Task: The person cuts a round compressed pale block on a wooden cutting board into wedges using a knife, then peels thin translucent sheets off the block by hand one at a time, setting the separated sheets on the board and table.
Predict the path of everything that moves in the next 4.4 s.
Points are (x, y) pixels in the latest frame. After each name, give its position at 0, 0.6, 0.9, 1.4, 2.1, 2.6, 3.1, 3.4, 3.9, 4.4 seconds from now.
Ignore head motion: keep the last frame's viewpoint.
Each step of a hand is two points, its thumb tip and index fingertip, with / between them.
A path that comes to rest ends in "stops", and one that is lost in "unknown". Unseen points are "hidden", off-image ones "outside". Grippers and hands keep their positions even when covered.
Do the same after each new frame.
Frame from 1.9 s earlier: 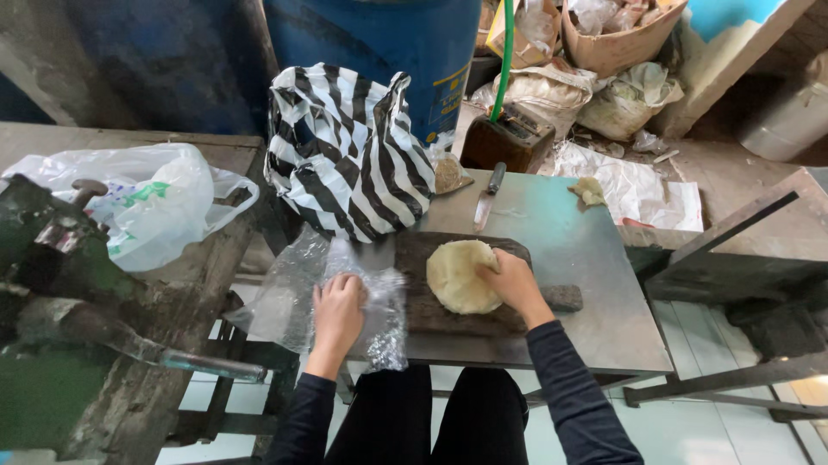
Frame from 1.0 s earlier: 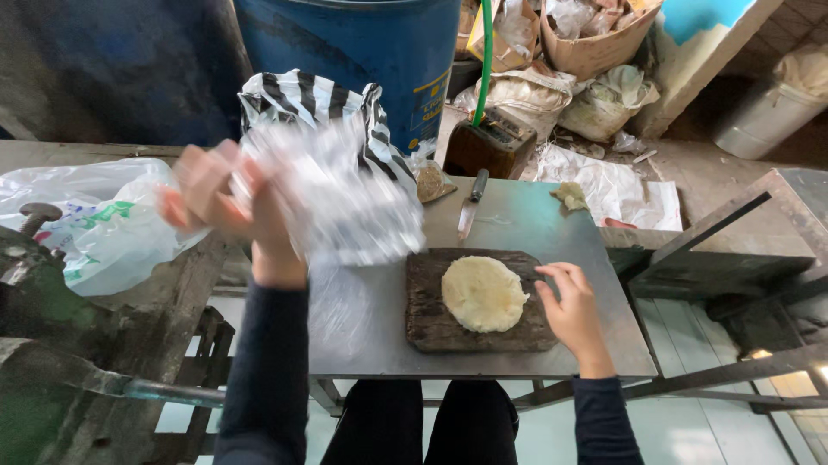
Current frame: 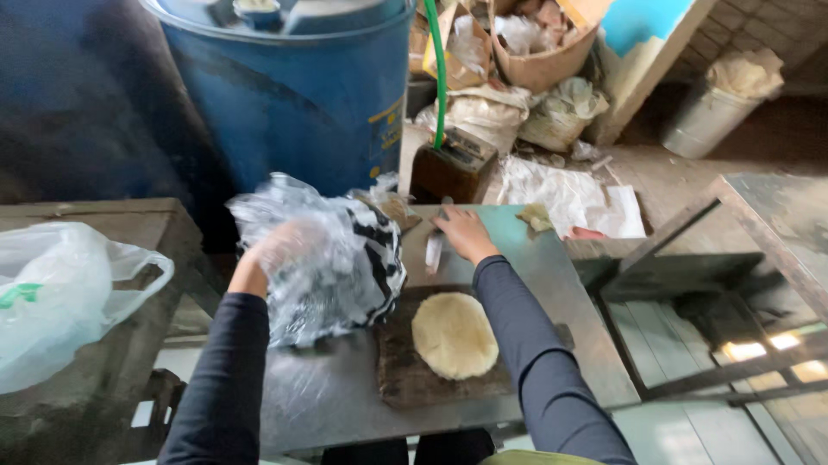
pale compressed block: (454, 336) (454, 336) (454, 336) (454, 336) (454, 336) (454, 336) (454, 336) (439, 339) (436, 335) (442, 330)
kitchen knife: (439, 235) (452, 226) (509, 222) (524, 318) (528, 335) (468, 347) (472, 354) (448, 340) (437, 336) (439, 325)
clear plastic wrap: (298, 252) (119, 244) (298, 162) (329, 252) (310, 242) stops
black and white striped bag: (349, 271) (288, 300) stops
left hand: (323, 230)/(334, 213) (136, 137)/(118, 118) (319, 129)/(324, 115) (418, 276)/(416, 237) (464, 366)/(462, 324) (437, 321)/(469, 284) (451, 335)/(476, 273) (414, 341)/(478, 312) (405, 335)/(464, 325) (410, 330)/(465, 320)
right hand: (448, 225)/(423, 209) (458, 219)/(447, 211) (515, 220)/(507, 203) (532, 355)/(528, 353) (518, 353)/(542, 329) (475, 379)/(482, 345) (475, 381)/(483, 349) (448, 368)/(454, 336) (435, 377)/(443, 334) (433, 356)/(443, 323)

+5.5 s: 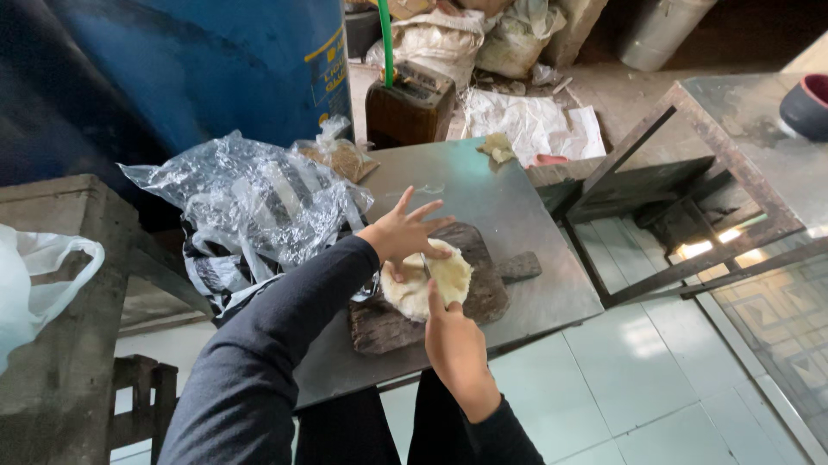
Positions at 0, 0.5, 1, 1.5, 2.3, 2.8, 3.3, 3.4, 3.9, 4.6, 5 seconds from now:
pale compressed block: (426, 279) (421, 301) (422, 277) (427, 281) (447, 283) (446, 303) (434, 292) (438, 287) (487, 286) (475, 272) (469, 250)
kitchen knife: (427, 275) (422, 286) (422, 269) (430, 276) (443, 272) (452, 310) (477, 344) (526, 345) (519, 213) (492, 208) (492, 208)
left hand: (393, 282)/(453, 259) (390, 292)/(452, 270) (390, 282)/(451, 258) (395, 286)/(453, 260) (415, 276)/(472, 260) (406, 294)/(469, 267) (404, 286)/(461, 260) (410, 284)/(467, 258) (459, 258)/(445, 240) (453, 252)/(451, 234) (438, 252)/(444, 239)
right hand: (432, 321)/(435, 281) (424, 319)/(429, 282) (430, 308)/(430, 268) (434, 323)/(437, 283) (449, 298)/(446, 263) (467, 370)/(467, 328) (500, 372)/(492, 337) (543, 340)/(541, 306) (532, 234)/(526, 207) (464, 256)/(452, 235) (458, 250)/(449, 241)

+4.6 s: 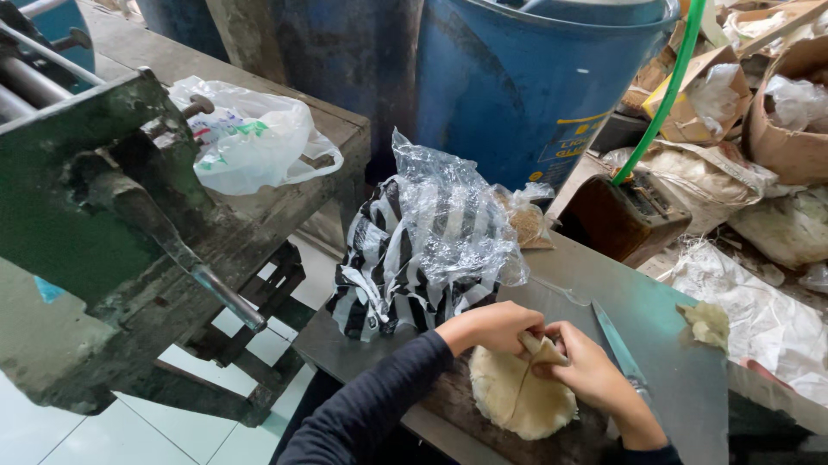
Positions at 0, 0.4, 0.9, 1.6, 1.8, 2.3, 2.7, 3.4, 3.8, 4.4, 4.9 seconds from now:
pale compressed block: (521, 387) (519, 373) (502, 353) (465, 355) (464, 355) (467, 338) (482, 329) (466, 326) (459, 324) (455, 326) (449, 328)
kitchen knife: (622, 355) (622, 355) (622, 355) (622, 355) (622, 355) (586, 326) (531, 374) (457, 364) (451, 366) (441, 373) (599, 389)
left hand: (527, 358)/(540, 337) (506, 340)/(524, 331) (494, 346)/(495, 305) (464, 331)/(456, 321) (461, 332)/(450, 326) (454, 316)/(443, 307) (469, 305)/(458, 301) (454, 302)/(441, 296) (446, 301)/(438, 294) (437, 301)/(426, 297) (417, 300)/(421, 288)
right hand: (537, 371)/(542, 340) (534, 359)/(532, 342) (521, 343)/(522, 323) (498, 337)/(496, 342) (501, 337)/(503, 345) (576, 364)/(615, 356) (529, 427)/(535, 413) (445, 444)/(469, 406) (437, 451)/(458, 409) outside/(440, 430) outside/(622, 448)

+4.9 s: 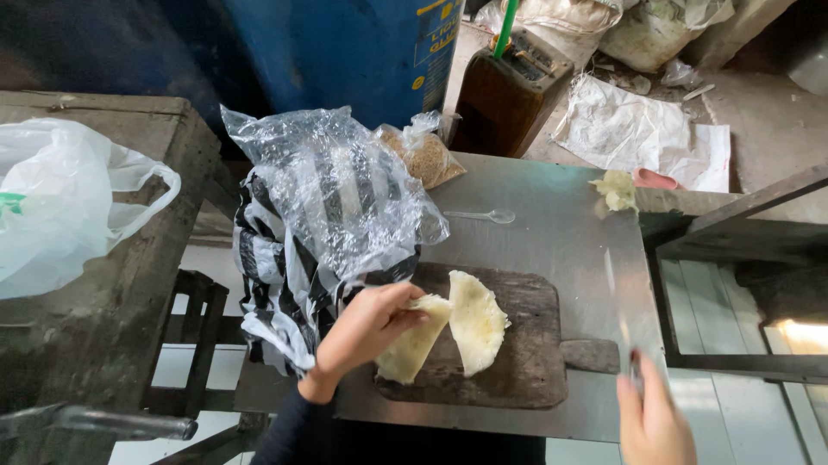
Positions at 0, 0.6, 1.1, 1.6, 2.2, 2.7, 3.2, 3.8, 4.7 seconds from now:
pale compressed block: (476, 322) (476, 322) (476, 322) (472, 339) (482, 340) (484, 313) (483, 318) (495, 307) (485, 321)
cut piece of pale block: (414, 340) (508, 330) (536, 287) (473, 329) hidden hidden hidden hidden hidden
kitchen knife: (625, 329) (609, 284) stops
left hand: (424, 321)/(419, 304) (531, 340)/(539, 292) (502, 268)/(507, 267) (472, 304)/(473, 273) (492, 357)/(509, 280) (456, 324)/(460, 318) (485, 303)/(496, 255) (474, 316)/(478, 281) (450, 323)/(461, 326)
right hand: (624, 377)/(641, 349) (566, 317)/(550, 282) (574, 295)/(584, 271) (481, 352)/(506, 342) (487, 345)/(515, 318) (492, 338)/(496, 308) (485, 328)/(520, 298) (498, 327)/(496, 303) (517, 312)/(502, 307)

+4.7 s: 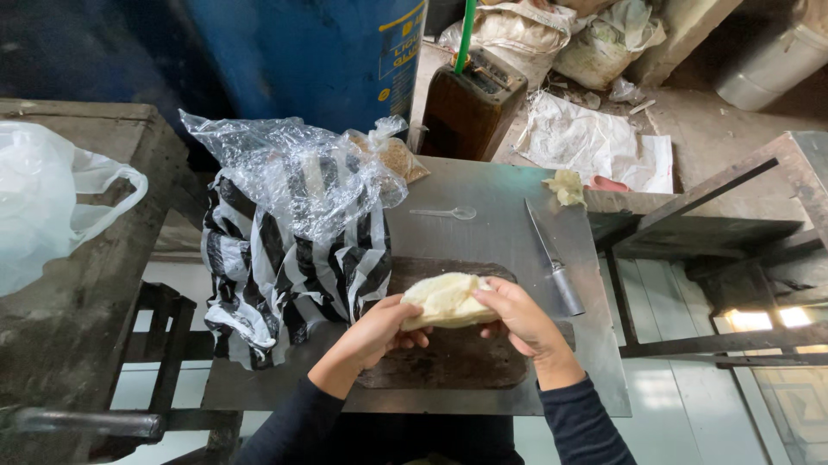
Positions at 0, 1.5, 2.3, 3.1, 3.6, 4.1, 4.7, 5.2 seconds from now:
pale compressed block: (448, 301) (456, 306) (457, 296) (457, 300) (477, 298) (477, 298) (439, 301) (442, 286)
kitchen knife: (552, 260) (552, 260) (552, 260) (547, 248) (586, 246) (496, 318) (448, 307) (443, 289)
left hand: (417, 307)/(427, 311) (443, 314)/(431, 284) (444, 311)/(434, 261) (433, 330)/(419, 274) (473, 336)/(470, 263) (434, 301)/(456, 226) (408, 315)/(474, 300) (404, 311)/(469, 298)
right hand: (478, 292)/(465, 290) (463, 312)/(474, 289) (463, 298)/(464, 271) (543, 268)/(561, 246) (579, 281)/(588, 262) (495, 360)/(507, 317) (457, 362)/(457, 305) (446, 339)/(447, 292)

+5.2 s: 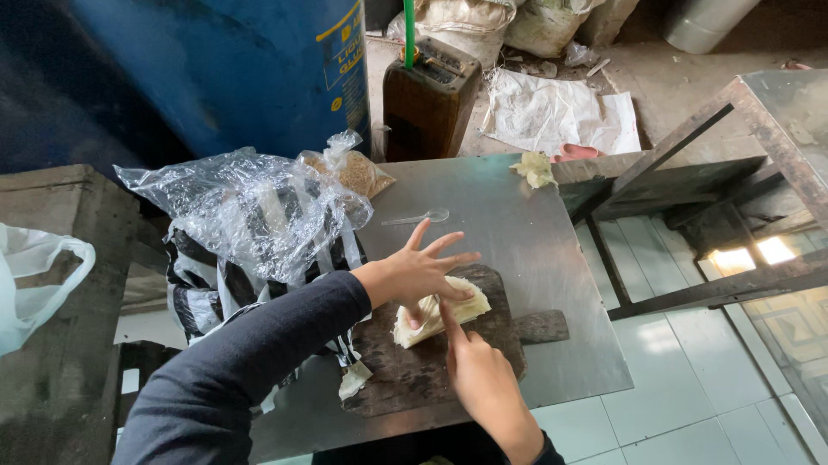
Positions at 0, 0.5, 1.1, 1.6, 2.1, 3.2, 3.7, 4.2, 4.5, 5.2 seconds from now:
pale compressed block: (441, 311) (445, 313) (454, 310) (459, 315) (466, 334) (480, 319) (451, 305) (457, 309) (456, 307) (489, 308)
kitchen knife: (441, 306) (443, 308) (452, 309) (450, 310) (464, 332) (506, 234) (514, 240) stops
left hand: (405, 329)/(469, 304) (407, 328)/(470, 300) (409, 327)/(473, 301) (413, 328)/(474, 301) (414, 332)/(478, 304) (460, 282)/(431, 265) (451, 286)/(433, 264) (442, 299)/(427, 269) (438, 304)/(435, 273) (437, 317)/(432, 312)
right hand: (454, 352)/(446, 303) (460, 365)/(453, 310) (465, 363)/(455, 309) (460, 355)/(452, 304) (482, 389)/(470, 336) (502, 240)/(505, 224) (446, 276)/(444, 255) (458, 298)/(447, 271) (462, 305)/(455, 283) (454, 312)/(445, 301)

